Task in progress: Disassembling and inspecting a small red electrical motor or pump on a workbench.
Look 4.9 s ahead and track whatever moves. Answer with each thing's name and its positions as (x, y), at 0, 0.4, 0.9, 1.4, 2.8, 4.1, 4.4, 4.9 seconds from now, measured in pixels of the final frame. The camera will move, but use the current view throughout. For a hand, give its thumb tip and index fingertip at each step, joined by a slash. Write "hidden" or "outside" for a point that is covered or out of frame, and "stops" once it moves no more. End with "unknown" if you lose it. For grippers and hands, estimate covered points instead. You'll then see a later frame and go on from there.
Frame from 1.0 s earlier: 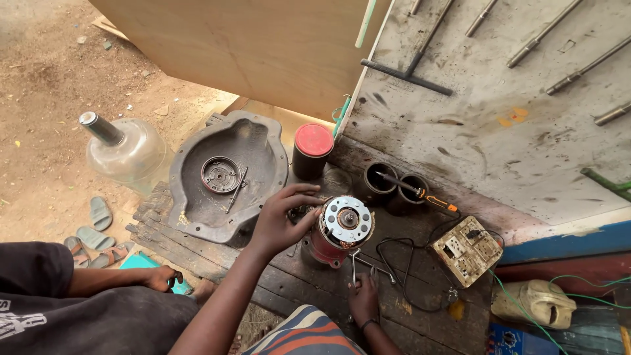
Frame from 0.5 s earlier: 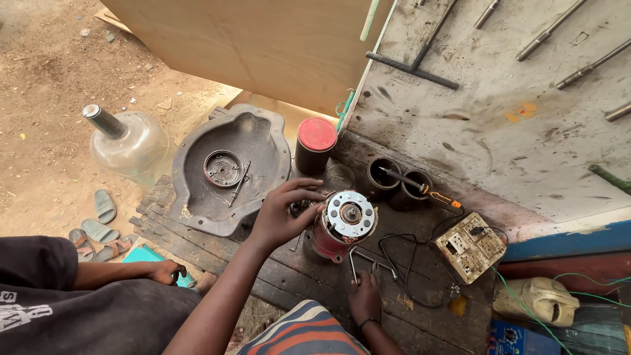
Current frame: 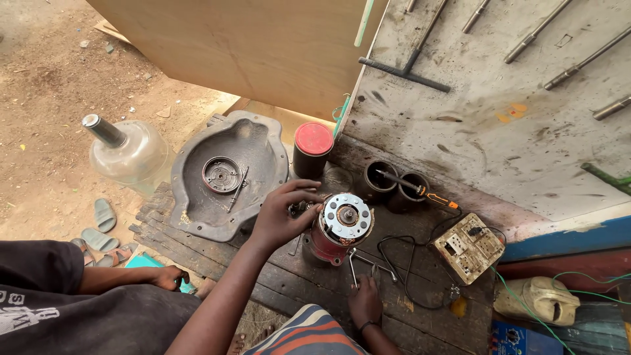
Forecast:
left hand: (318, 210)/(319, 198) (311, 214)/(313, 199) (307, 216)/(308, 202) (246, 188)/(239, 182) (309, 222)/(304, 213) (306, 201)/(304, 198) (311, 221)/(299, 215) (316, 216)/(307, 205)
right hand: (353, 286)/(357, 278) (352, 288)/(358, 282) (352, 289)/(357, 282) (349, 287)/(356, 277) (315, 210)/(314, 210) (316, 181)/(317, 195) (364, 178)/(367, 203) (391, 205)/(391, 224)

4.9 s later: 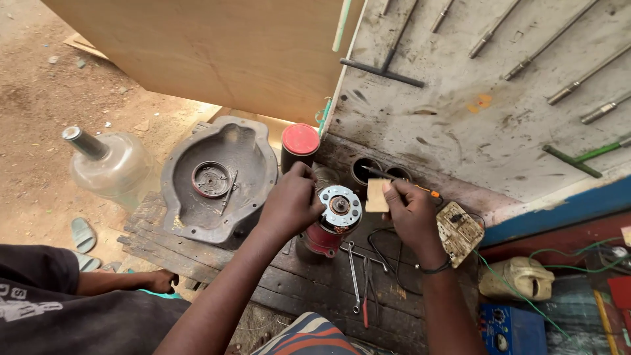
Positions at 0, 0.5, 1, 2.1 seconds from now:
small tan sandpaper piece: (378, 195) (369, 235) (357, 215) (357, 215)
wooden drawer with metal handle: hidden hidden (288, 303) (278, 314)
left hand: (318, 200)/(309, 191) (319, 224)/(313, 216) (296, 219)/(272, 185) (262, 318)/(278, 317)
right hand: (385, 185)/(386, 203) (372, 222)/(378, 211) (383, 238)/(383, 239) outside

